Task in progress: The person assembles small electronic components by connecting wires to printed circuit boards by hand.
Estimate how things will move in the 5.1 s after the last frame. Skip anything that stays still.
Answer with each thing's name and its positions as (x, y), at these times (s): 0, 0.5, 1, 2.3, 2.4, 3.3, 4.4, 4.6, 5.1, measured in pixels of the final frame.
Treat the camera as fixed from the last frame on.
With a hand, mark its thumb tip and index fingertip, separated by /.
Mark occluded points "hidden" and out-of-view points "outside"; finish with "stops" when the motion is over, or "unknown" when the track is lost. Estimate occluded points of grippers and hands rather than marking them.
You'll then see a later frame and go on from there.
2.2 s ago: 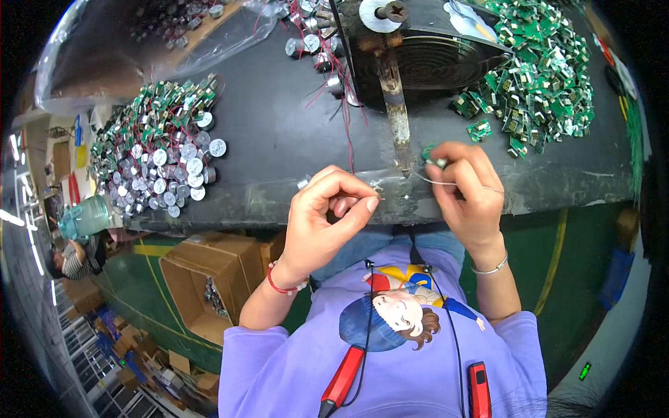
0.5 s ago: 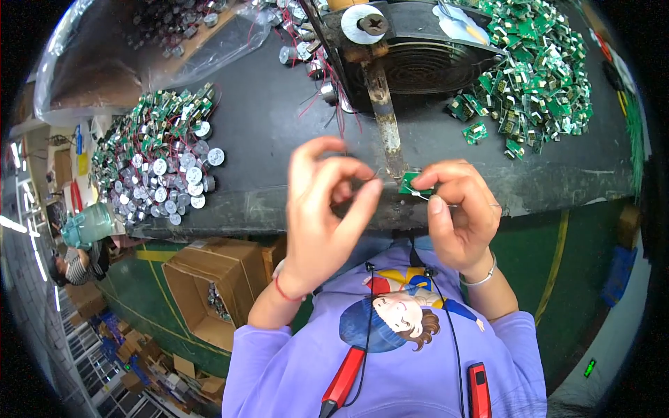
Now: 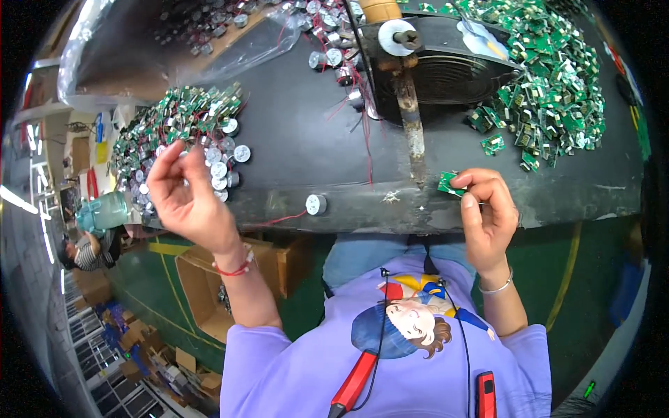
thin silver solder wire: (460, 194) (449, 220) (462, 224) (439, 224) (440, 220) (437, 215) (375, 335) (383, 313) (436, 265)
small green circuit board: (451, 184) (429, 205) (447, 205) (425, 202) (426, 200) (423, 196) hidden hidden hidden
round silver motor with wires: (316, 205) (357, 253) (370, 251) hidden hidden hidden hidden hidden hidden
round silver motor with wires: (356, 98) (356, 98) (356, 98) (356, 98) (356, 98) (356, 98) (350, 102) (339, 155) (361, 263)
left hand: (192, 155)/(177, 148) (369, 251)/(364, 231) (379, 257)/(384, 241) (406, 208)/(402, 201) (409, 207)/(403, 199) (404, 203)/(397, 198) (357, 109)/(346, 88) (370, 165)/(345, 144) (387, 274)/(388, 256)
right hand: (466, 196)/(469, 201) (451, 234)/(467, 229) (451, 235)/(474, 239) (452, 221)/(461, 227) (453, 218)/(462, 223) (447, 211)/(459, 219) (323, 332)/(320, 333) (367, 313)/(385, 304) (425, 246)/(449, 263)

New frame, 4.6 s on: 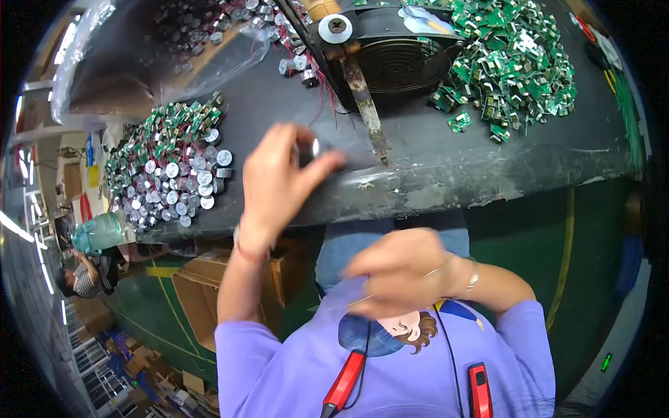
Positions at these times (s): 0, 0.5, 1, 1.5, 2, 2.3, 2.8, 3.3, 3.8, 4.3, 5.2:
thin silver solder wire: (368, 298) (417, 245) (460, 141) (453, 196) (416, 214) (407, 201) (410, 185) (411, 193) (402, 184) (424, 197) (436, 238)
small green circuit board: (459, 122) (459, 122) (468, 136) (435, 184) (403, 184) (397, 179) (401, 167) (398, 177) (396, 172) (392, 183) hidden
round silver motor with wires: (309, 149) (340, 250) (287, 187) (305, 185) hidden hidden hidden hidden hidden hidden hidden
left hand: (342, 158)/(316, 141) (369, 260)/(369, 242) (343, 193)/(341, 191) (365, 198)/(365, 196) (374, 196)/(370, 193) (380, 188)/(374, 184) (378, 178)/(371, 173) (379, 189)/(374, 182) (378, 179)/(369, 173) (370, 188)/(361, 186) (369, 212)/(345, 195)
right hand: (353, 299)/(368, 287) (404, 228)/(430, 241) (463, 135)/(475, 138) (440, 191)/(461, 201) (421, 210)/(435, 212) (418, 199)/(429, 204) (417, 186)/(429, 193) (417, 197)/(430, 202) (408, 190)/(420, 193) (425, 199)/(430, 197) (420, 236)/(436, 228)

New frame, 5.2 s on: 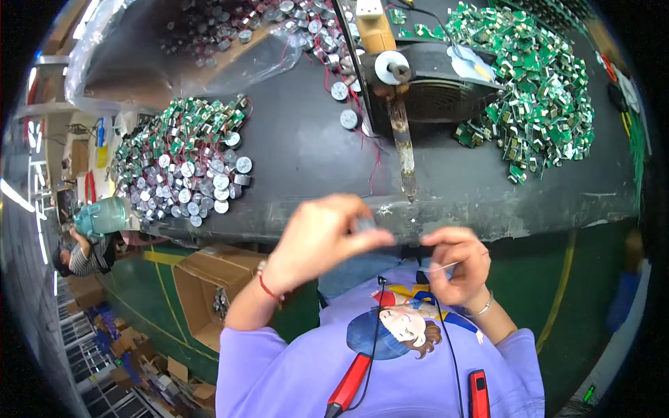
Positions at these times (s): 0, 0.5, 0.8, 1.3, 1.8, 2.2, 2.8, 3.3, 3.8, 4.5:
thin silver solder wire: (443, 268) (421, 277) (514, 192) (423, 250) (423, 227) (428, 217) (421, 223) (426, 237) (424, 260) (420, 272)
small green circuit board: (517, 175) (517, 175) (511, 175) (417, 217) (413, 205) (420, 196) (418, 202) (397, 216) hidden hidden
round silver motor with wires: (363, 226) (362, 266) (304, 200) (323, 205) hidden hidden hidden hidden hidden hidden
round silver motor with wires: (348, 119) (348, 119) (348, 119) (348, 119) (348, 119) (348, 119) (348, 119) (348, 119) (346, 123) (330, 156)
left hand: (383, 236)/(362, 217) (386, 269)/(387, 262) (351, 207)/(348, 207) (382, 222)/(381, 221) (395, 215)/(390, 210) (396, 207)/(392, 200) (397, 212)/(393, 204) (364, 216)/(360, 213) (352, 148)/(348, 127) (388, 274)/(392, 260)
right hand: (428, 264)/(444, 258) (429, 247)/(446, 261) (509, 186)/(517, 193) (421, 227)/(441, 241) (436, 229)/(443, 232) (436, 220)/(444, 224) (428, 228)/(438, 230) (436, 235)/(440, 238) (425, 263)/(439, 256) (417, 253)/(438, 261)

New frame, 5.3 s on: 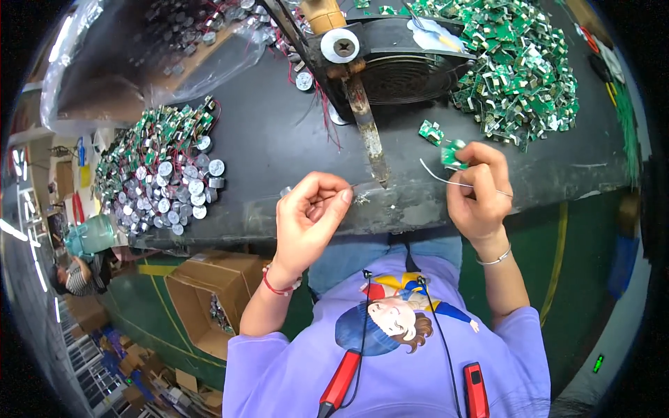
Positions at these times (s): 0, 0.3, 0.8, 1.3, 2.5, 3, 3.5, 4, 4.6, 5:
thin silver solder wire: (445, 181) (445, 189) (405, 224) (410, 210) (406, 209) (421, 209) (419, 215) (425, 265) (458, 184) (445, 195)
small green circuit board: (452, 159) (444, 162) (395, 198) (397, 189) (396, 193) hidden hidden hidden hidden hidden
small green circuit board: (454, 146) (449, 140) (449, 140) (449, 140) (449, 140) (449, 140) (449, 140) (449, 140) (451, 166) (436, 177)
round silver motor with wires: (304, 80) (304, 80) (304, 80) (304, 80) (304, 80) (304, 80) (318, 164) (330, 262) (279, 210) hidden
left hand: (348, 195)/(347, 191) (351, 207)/(347, 207) (372, 205)/(371, 200) (374, 198)/(372, 191) (377, 203)/(372, 196) (175, 136)/(162, 126) (329, 174)/(321, 154) (346, 267)/(352, 243) (330, 204)/(327, 199) (362, 215)/(359, 212)
right hand: (458, 178)/(465, 183) (447, 179)/(459, 189) (417, 221)/(428, 223) (420, 207)/(429, 210) (411, 209)/(423, 212) (438, 218)/(439, 214) (435, 225)/(434, 223) (403, 250)/(426, 256) (448, 174)/(459, 167) (437, 186)/(453, 193)

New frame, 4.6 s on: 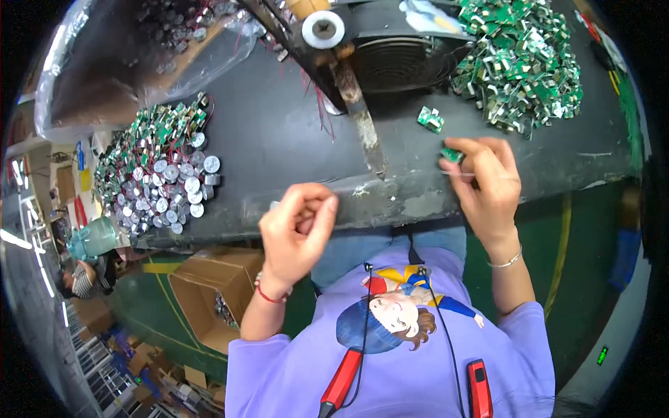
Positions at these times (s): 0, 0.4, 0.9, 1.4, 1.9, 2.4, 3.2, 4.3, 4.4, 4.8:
thin silver solder wire: (460, 175) (446, 186) (412, 224) (411, 205) (407, 197) (409, 206) (406, 206) (432, 222) (425, 222) (413, 266)
small green circuit board: (452, 156) (437, 168) (402, 198) (393, 184) (396, 177) (390, 188) (391, 188) hidden hidden hidden
round silver motor with wires: hidden hidden hidden hidden hidden hidden hidden (295, 167) (312, 192) (325, 245)
left hand: (328, 198)/(325, 193) (361, 209)/(357, 206) (364, 209)/(362, 203) (373, 198)/(368, 192) (373, 192)/(368, 187) (375, 202)/(370, 195) (373, 195)/(363, 196) (312, 178)/(296, 158) (329, 202)/(310, 182) (353, 255)/(343, 228)
right hand: (449, 164)/(460, 157) (438, 177)/(454, 184) (412, 220)/(430, 223) (418, 204)/(430, 209) (416, 200)/(431, 204) (417, 207)/(430, 211) (411, 206)/(426, 211) (440, 224)/(446, 221) (424, 232)/(439, 223) (408, 231)/(437, 242)

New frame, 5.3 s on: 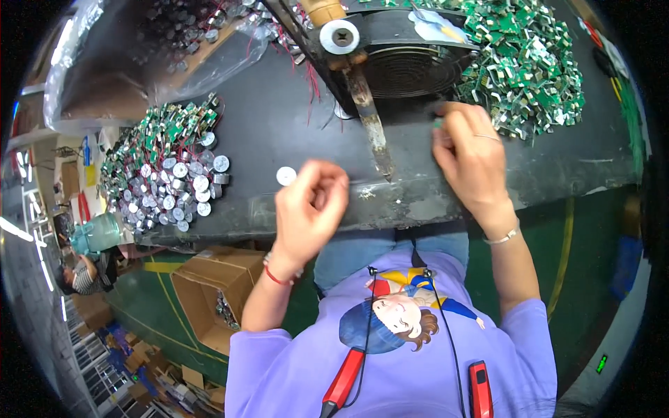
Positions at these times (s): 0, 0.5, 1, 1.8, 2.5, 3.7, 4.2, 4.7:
thin silver solder wire: (483, 137) (435, 216) (414, 211) (413, 208) (411, 200) (433, 225) (410, 247) (508, 149)
small green circuit board: (439, 123) (419, 186) (398, 193) (399, 184) (398, 183) hidden hidden hidden
round silver motor with wires: (286, 176) (300, 176) hidden hidden hidden hidden hidden hidden
round silver motor with wires: hidden hidden hidden hidden hidden (318, 170) (368, 277) hidden
left hand: (339, 178)/(334, 176) (353, 194)/(351, 190) (378, 199)/(375, 192) (378, 197)/(374, 191) (376, 192)/(370, 187) (333, 177)/(318, 170) (371, 279)/(372, 269) (321, 227)/(341, 238)
right hand: (447, 139)/(450, 127) (433, 194)/(452, 210) (423, 210)/(433, 213) (424, 205)/(435, 209) (414, 202)/(429, 208) (440, 229)/(449, 225) (395, 238)/(423, 241) (500, 153)/(513, 165)

